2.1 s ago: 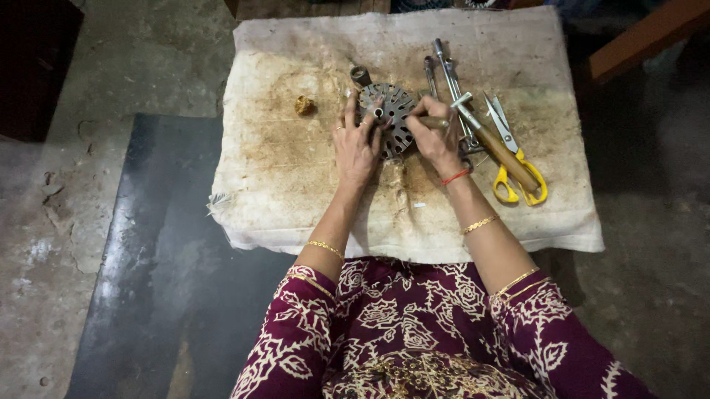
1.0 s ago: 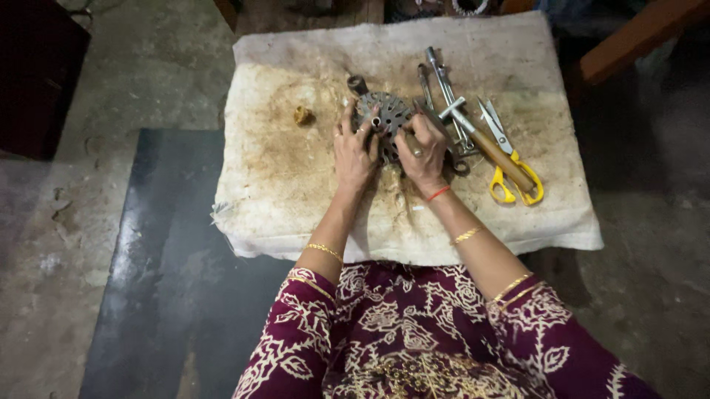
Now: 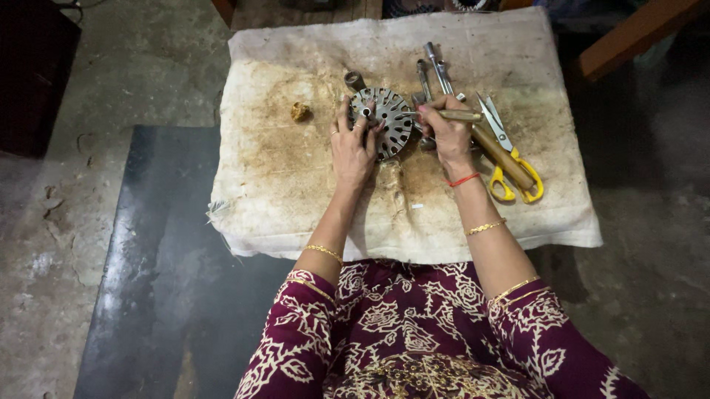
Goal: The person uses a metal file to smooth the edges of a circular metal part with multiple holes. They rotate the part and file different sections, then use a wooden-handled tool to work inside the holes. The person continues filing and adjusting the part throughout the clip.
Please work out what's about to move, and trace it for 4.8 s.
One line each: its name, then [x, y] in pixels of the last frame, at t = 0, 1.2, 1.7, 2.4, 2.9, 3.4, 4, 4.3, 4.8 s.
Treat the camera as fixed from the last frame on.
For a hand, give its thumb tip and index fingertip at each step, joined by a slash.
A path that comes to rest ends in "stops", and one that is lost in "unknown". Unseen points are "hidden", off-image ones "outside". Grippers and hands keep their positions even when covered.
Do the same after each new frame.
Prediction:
right hand: [423, 108]/[429, 114] [414, 108]/[414, 104] stops

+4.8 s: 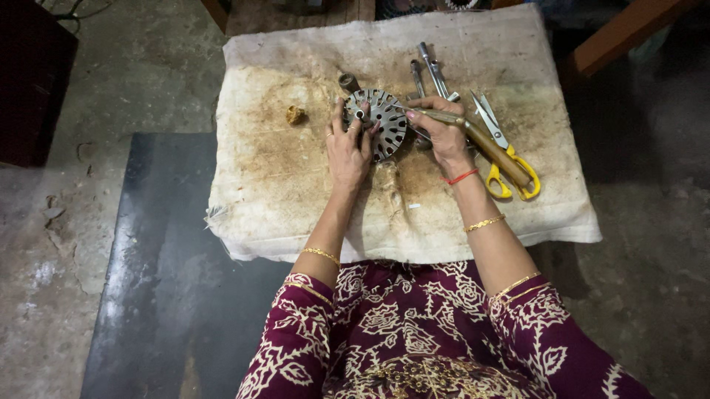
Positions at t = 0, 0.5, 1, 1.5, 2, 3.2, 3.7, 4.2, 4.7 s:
thin file with wooden handle: [432, 113] [435, 113] [450, 110] [432, 111] hidden hidden hidden hidden hidden
left hand: [366, 132]/[366, 110] [367, 134]/[368, 117] [367, 134]/[366, 113] [376, 126]/[346, 95] [372, 126]/[358, 96] [400, 163]/[347, 97] stops
right hand: [410, 115]/[410, 105] [415, 111]/[415, 103] [429, 99]/[427, 97] [414, 124]/[417, 94] [415, 114]/[424, 108] [388, 105]/[387, 96] [388, 106]/[389, 93] [387, 106]/[389, 93] [383, 107]/[388, 92]

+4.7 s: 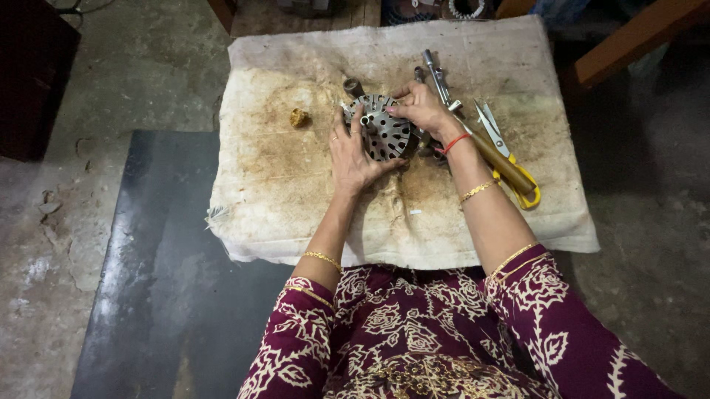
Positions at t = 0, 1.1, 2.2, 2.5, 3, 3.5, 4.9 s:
left hand: [403, 164]/[358, 101] [404, 163]/[357, 101] [405, 163]/[358, 101] [403, 164]/[357, 103] [406, 164]/[333, 99] [347, 125]/[323, 100] [341, 124]/[338, 106]
right hand: [389, 111]/[394, 96] [388, 100]/[390, 91] [383, 108]/[390, 92] [378, 101]/[385, 92] [374, 108]/[381, 92] [386, 90]/[381, 89] [410, 118]/[403, 103]

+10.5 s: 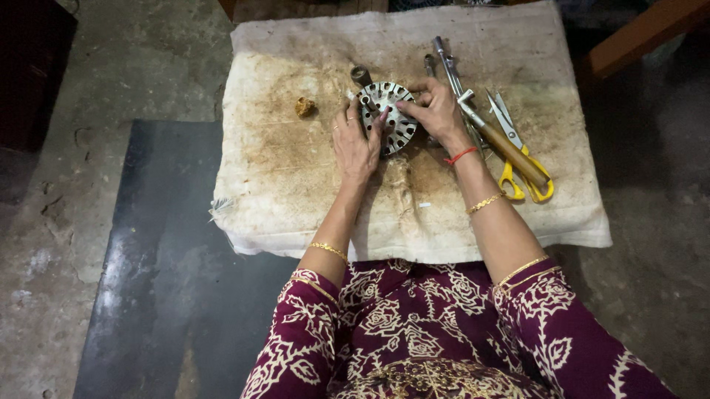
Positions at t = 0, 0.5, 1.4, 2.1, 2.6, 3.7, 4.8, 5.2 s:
left hand: [382, 115]/[354, 97] [384, 115]/[354, 99] [350, 113]/[347, 95] [376, 116]/[353, 94] [375, 116]/[364, 104] [376, 117]/[365, 104] [335, 111]/[336, 89] [333, 109]/[349, 100]
right hand: [400, 106]/[411, 90] [400, 107]/[413, 88] [414, 91]/[423, 86] [414, 132]/[414, 127] [405, 130]/[409, 122] [400, 127]/[406, 122] [388, 85]/[382, 95] [403, 97]/[381, 120]

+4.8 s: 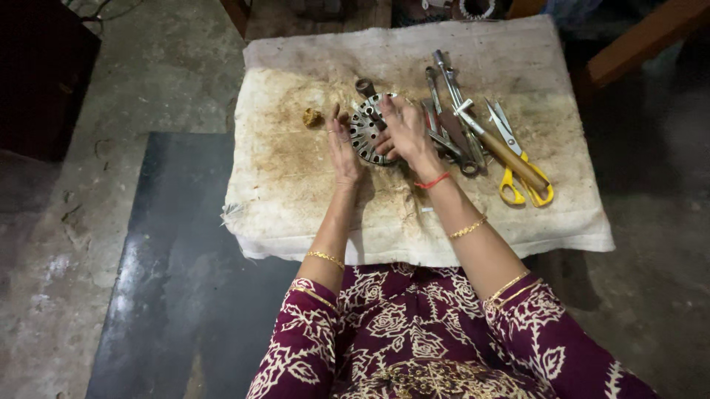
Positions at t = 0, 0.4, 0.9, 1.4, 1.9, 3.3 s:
left hand: [335, 122]/[336, 101] [334, 120]/[350, 111] [358, 126]/[354, 112] [361, 126]/[351, 112] [359, 128]/[352, 114] [352, 120]/[355, 118]
right hand: [385, 96]/[381, 105] [400, 108]/[380, 130] [399, 111]/[381, 127] [395, 114]/[377, 125] [394, 116]/[375, 127] [418, 121]/[420, 117]

